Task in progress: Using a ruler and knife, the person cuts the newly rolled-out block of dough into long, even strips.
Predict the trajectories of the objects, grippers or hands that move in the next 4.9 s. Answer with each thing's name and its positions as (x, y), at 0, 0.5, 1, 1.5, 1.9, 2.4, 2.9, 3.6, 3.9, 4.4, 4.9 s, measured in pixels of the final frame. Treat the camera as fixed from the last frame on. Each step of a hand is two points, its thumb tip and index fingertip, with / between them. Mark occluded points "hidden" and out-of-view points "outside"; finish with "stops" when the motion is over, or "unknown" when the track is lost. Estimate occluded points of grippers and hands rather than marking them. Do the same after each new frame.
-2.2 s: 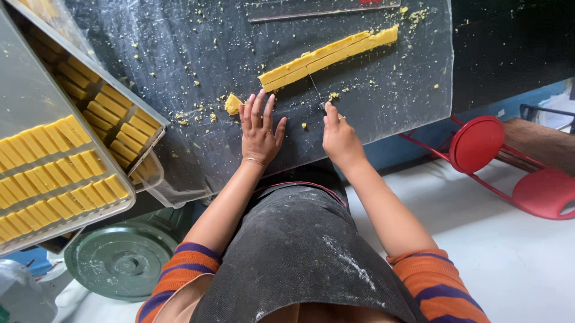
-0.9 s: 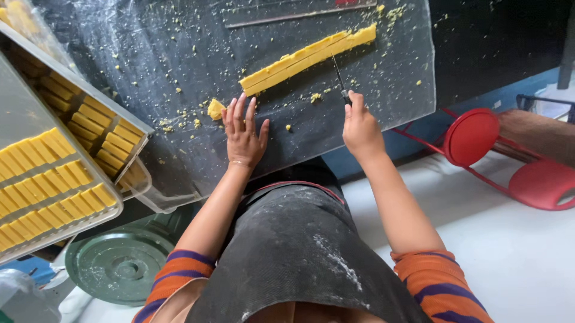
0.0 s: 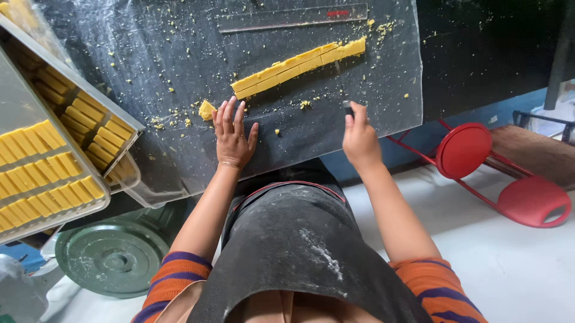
black-handled knife: (347, 100) (355, 81) (376, 81) (373, 73) stops
short yellow dough stick: (247, 92) (247, 92) (247, 92) (247, 92) (247, 92) (244, 93) (249, 98) (244, 113) (244, 124) (234, 137) (228, 141)
left hand: (256, 124)/(243, 102) (256, 123)/(241, 102) (255, 122)/(239, 101) (244, 110)/(226, 97) (249, 104)/(235, 93) (253, 109)/(237, 97) (243, 123)/(230, 109) (229, 115)/(236, 107) (232, 119)/(240, 109) (234, 151)/(225, 115) (225, 157)/(213, 108)
right hand: (350, 118)/(351, 105) (361, 101)/(361, 89) (375, 100)/(379, 85) (321, 97)/(317, 84) (263, 96)/(256, 84) (257, 102)/(242, 90) (253, 98)/(246, 95) (246, 121)/(241, 112) (241, 125)/(230, 107) (220, 141)/(216, 135) (217, 143)/(213, 137)

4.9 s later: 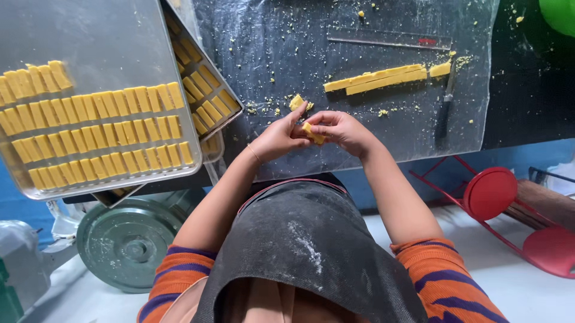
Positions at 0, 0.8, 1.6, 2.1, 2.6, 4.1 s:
short yellow dough stick: (314, 133) (323, 128) (304, 74) (86, 73) (75, 69) (76, 79)
left hand: (311, 146)/(307, 102) (325, 143)/(319, 94) (263, 156)/(253, 123) (105, 191)/(89, 168) (79, 179)/(64, 155) (74, 178)/(59, 156)
right hand: (312, 130)/(308, 125) (322, 122)/(317, 117) (299, 81)/(299, 72) (82, 75)/(82, 75) (80, 76)/(56, 57) (37, 68)/(37, 61)

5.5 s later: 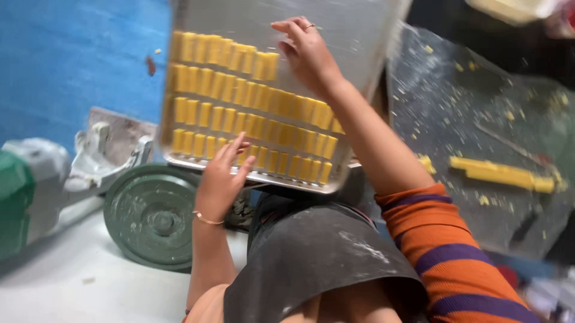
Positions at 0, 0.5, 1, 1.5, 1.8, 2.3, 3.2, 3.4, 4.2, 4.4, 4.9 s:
black-handled knife: (536, 208) (536, 208) (536, 208) (536, 208) (536, 208) (536, 208) (536, 208) (536, 208) (548, 209) (551, 201) (574, 189)
clear plastic ruler: (517, 145) (517, 145) (517, 145) (510, 137) (554, 142) (546, 227) (568, 225) (493, 218) (458, 215) (460, 215) (464, 213)
wide yellow dough offcut: (544, 185) (544, 185) (544, 185) (544, 185) (544, 185) (544, 185) (544, 185) (544, 185) (544, 185) (544, 185) outside
left hand: (252, 159)/(244, 132) (395, 191)/(409, 181) (465, 212)/(462, 200) (469, 209)/(463, 201) (454, 211)/(448, 203) (447, 194)/(443, 185) (446, 193)/(440, 184) (474, 213)/(461, 188) (427, 187)/(425, 189) (431, 185)/(429, 188) (434, 184)/(433, 186)
right hand: (283, 43)/(273, 29) (448, 175)/(446, 174) (481, 185)/(489, 178) (519, 147)/(529, 137) (574, 156)/(563, 149) (552, 244)/(554, 237) outside (521, 233)/(519, 229) (544, 216)/(545, 208) (554, 204)/(548, 197) (554, 179)/(547, 177)

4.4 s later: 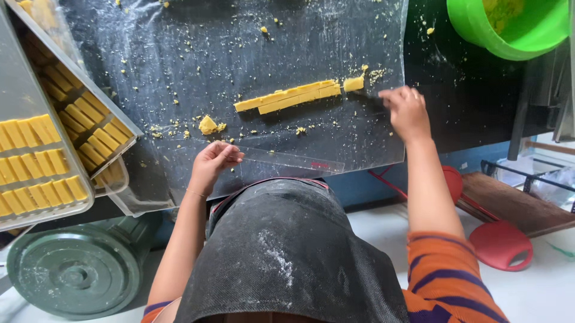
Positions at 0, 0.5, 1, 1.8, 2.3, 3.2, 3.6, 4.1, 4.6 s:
black-handled knife: (381, 100) (381, 80) (368, 83) (361, 84) (358, 81) (344, 73) (341, 58) (313, 82) (349, 74)
wide yellow dough offcut: (354, 84) (352, 68) (348, 61) stops
long ragged yellow dough strip: (258, 102) (258, 102) (258, 102) (258, 102) (258, 102) (258, 102) (258, 102) (260, 100) (249, 87)
small ragged yellow dough scrap: (289, 92) (289, 92) (289, 92) (289, 92) (289, 92) (292, 90) (279, 71) stops
small ragged yellow dough scrap: (308, 88) (308, 88) (308, 88) (308, 88) (308, 88) (307, 79) (299, 63) stops
small ragged yellow dough scrap: (327, 83) (327, 83) (327, 83) (327, 83) (326, 84) (325, 67) (321, 63) stops
right hand: (391, 101)/(381, 96) (366, 77)/(360, 77) (362, 87)/(357, 87) (360, 83)/(355, 85) (360, 79)/(352, 83) (350, 73)/(334, 76) (340, 61)/(325, 61) (316, 76)/(302, 83) (352, 81)/(346, 70)

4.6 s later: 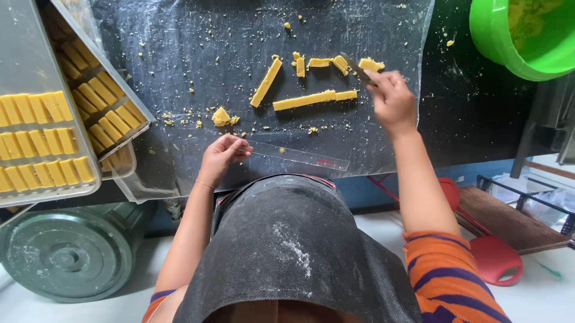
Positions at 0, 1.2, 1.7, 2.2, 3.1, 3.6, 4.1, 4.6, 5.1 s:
black-handled knife: (367, 79) (384, 104) (383, 110) stops
clear plastic ruler: (296, 155) (296, 157) (314, 147) (440, 124) (417, 86) (374, 87) (348, 93) (332, 91) (338, 93)
short yellow dough stick: (283, 105) (283, 105) (283, 105) (283, 105) (283, 105) (283, 105) (277, 105) (272, 103) (273, 109)
short yellow dough stick: (304, 100) (304, 100) (304, 100) (304, 100) (304, 100) (304, 100) (298, 100) stops
short yellow dough stick: (325, 97) (325, 97) (325, 97) (325, 97) (325, 97) (324, 98) (320, 97) (314, 93) (319, 96)
short yellow dough stick: (347, 95) (347, 95) (347, 95) (347, 95) (347, 95) (346, 98) (340, 99) (331, 97) (338, 99)
left hand: (241, 139)/(246, 141) (244, 140)/(248, 141) (270, 127)/(273, 129) (281, 130)/(281, 125) (271, 127)/(264, 106) (269, 126)/(263, 106) (267, 125)/(263, 106) (261, 125)/(259, 108) (229, 115)/(247, 107)
right hand: (368, 86)/(364, 75) (384, 111)/(384, 104) (314, 150)/(314, 130) (429, 115)/(428, 113) (390, 85)/(390, 81) (356, 87)/(356, 85) (337, 89)/(337, 88) (323, 78)/(320, 87) (329, 81)/(327, 92)

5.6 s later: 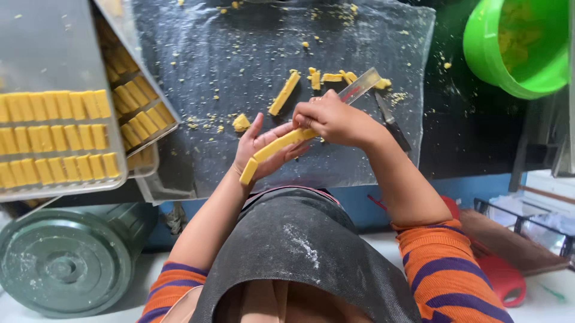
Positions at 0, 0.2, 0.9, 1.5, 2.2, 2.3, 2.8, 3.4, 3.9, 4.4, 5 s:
clear plastic ruler: (319, 118) (282, 121) (133, 112) outside outside outside outside outside outside outside outside
short yellow dough stick: (249, 171) (215, 188) (69, 203) outside outside outside outside outside outside outside outside
short yellow dough stick: (265, 153) (227, 167) (70, 176) outside outside outside outside outside outside outside outside
short yellow dough stick: (287, 141) (248, 149) (91, 148) outside outside outside outside outside outside outside outside
short yellow dough stick: (307, 134) (267, 141) (98, 134) outside outside outside outside outside stops
left hand: (257, 113)/(302, 121) (219, 127)/(268, 126) (63, 131)/(135, 119) outside outside outside outside outside outside outside outside
right hand: (293, 119)/(302, 127) (254, 127)/(265, 131) (123, 139)/(121, 129) outside (6, 87)/outside (9, 91)/outside outside outside outside outside outside

